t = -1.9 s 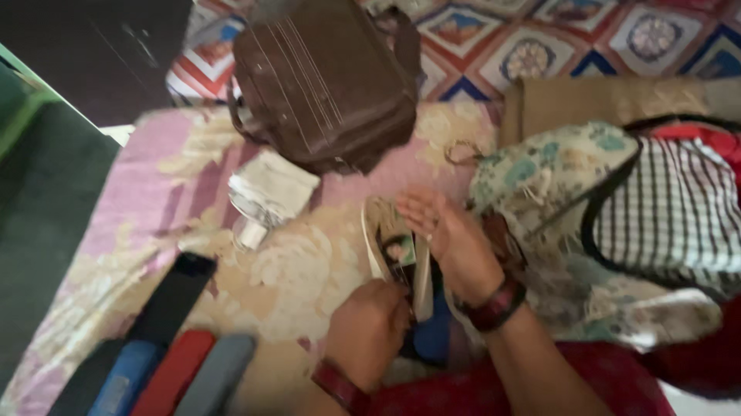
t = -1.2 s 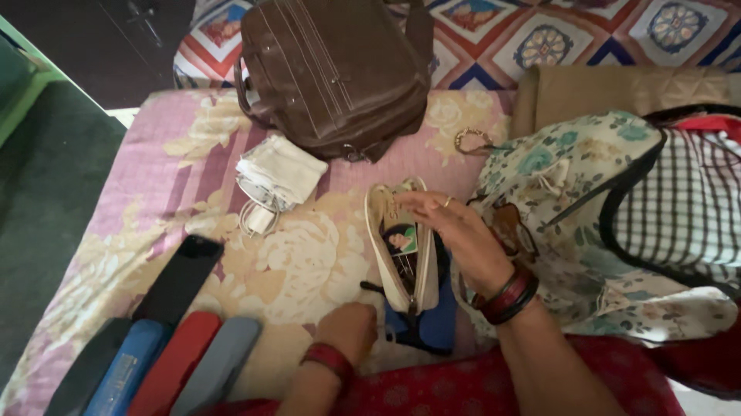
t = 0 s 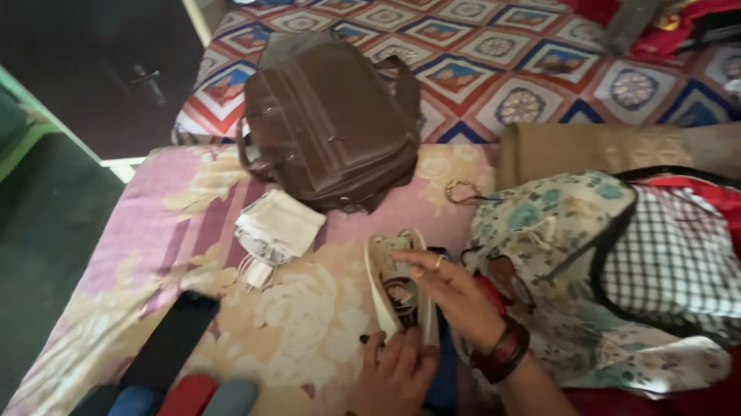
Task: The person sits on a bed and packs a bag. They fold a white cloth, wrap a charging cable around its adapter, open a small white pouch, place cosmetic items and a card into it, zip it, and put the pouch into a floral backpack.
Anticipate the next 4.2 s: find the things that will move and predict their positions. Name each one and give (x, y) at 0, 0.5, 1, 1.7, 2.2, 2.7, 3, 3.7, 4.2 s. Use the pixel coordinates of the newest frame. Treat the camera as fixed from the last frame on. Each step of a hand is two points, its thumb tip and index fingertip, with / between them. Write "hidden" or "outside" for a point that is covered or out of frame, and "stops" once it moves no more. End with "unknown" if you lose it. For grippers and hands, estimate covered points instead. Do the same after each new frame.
small white zip pouch: (399, 289) (393, 292) (372, 296) (366, 351) (370, 358) (368, 342) (373, 346) (374, 364) (361, 360)
left hand: (428, 360)/(426, 345) (412, 359)/(410, 343) (398, 380)/(397, 365) outside outside outside/(401, 412) outside/(403, 399) (320, 313)/(316, 311) (328, 318)/(324, 315)
right hand: (416, 270)/(397, 256) (403, 285)/(403, 256) (406, 334)/(393, 298) (422, 406)/(411, 355) outside/(414, 369) (407, 402)/(406, 355) (417, 398)/(413, 362) (411, 414)/(411, 366) (379, 373)/(381, 341)

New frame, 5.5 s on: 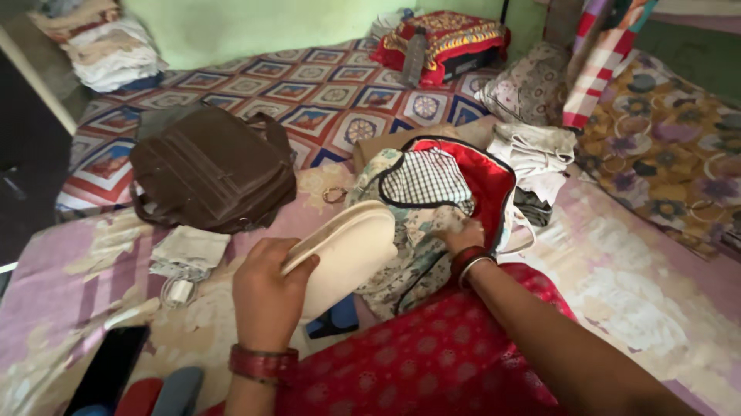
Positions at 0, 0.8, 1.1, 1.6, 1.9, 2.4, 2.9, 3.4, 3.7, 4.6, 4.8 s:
small white zip pouch: (343, 254) (431, 222) (433, 236) (429, 239) (425, 243) (423, 265) (427, 262) (415, 255) (415, 255) hidden hidden
floral backpack with red lining: (431, 220) (416, 204) (420, 204) (418, 209) (415, 210) (412, 212) (417, 215) (407, 223) (403, 223) (378, 197) (385, 204)
left hand: (312, 260)/(301, 248) (418, 192)/(419, 195) (430, 199)/(430, 203) (419, 226)/(415, 218) (410, 225)/(410, 222) (409, 256)/(417, 254) (403, 260)/(404, 259) (353, 187)/(350, 166) (353, 189)/(346, 189) (392, 179)/(352, 182) (389, 163)/(371, 139)
right hand: (439, 234)/(456, 228) (398, 296)/(388, 284) (397, 300)/(386, 288) (399, 294)/(389, 282) (391, 296)/(380, 289) (391, 301)/(381, 292) (388, 294)/(387, 276) (454, 209)/(473, 175) (453, 180)/(459, 178) (389, 131)/(382, 125) (404, 134)/(397, 129)

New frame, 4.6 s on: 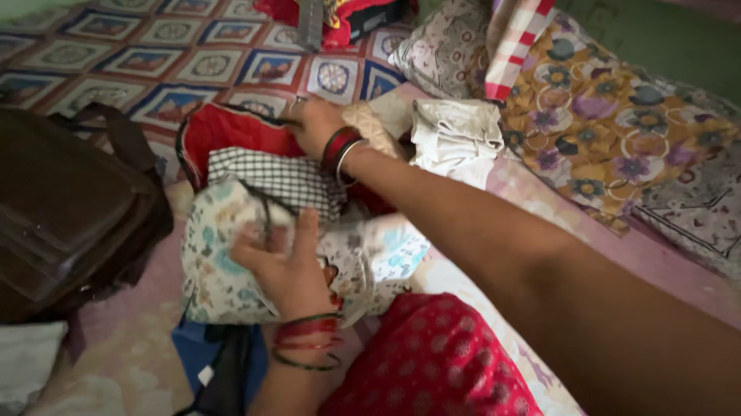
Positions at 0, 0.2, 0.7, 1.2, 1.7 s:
floral backpack with red lining: (295, 231) (307, 226) (308, 231) (311, 252) (309, 269)
left hand: (311, 216)/(252, 224) (302, 198)/(267, 164) (269, 201)/(224, 203) (261, 234)/(241, 225) (223, 379)/(225, 379)
right hand: (294, 129)/(282, 121) (315, 130)/(305, 123) (344, 122)/(335, 110) (302, 212)/(280, 202) (233, 409)/(186, 402)

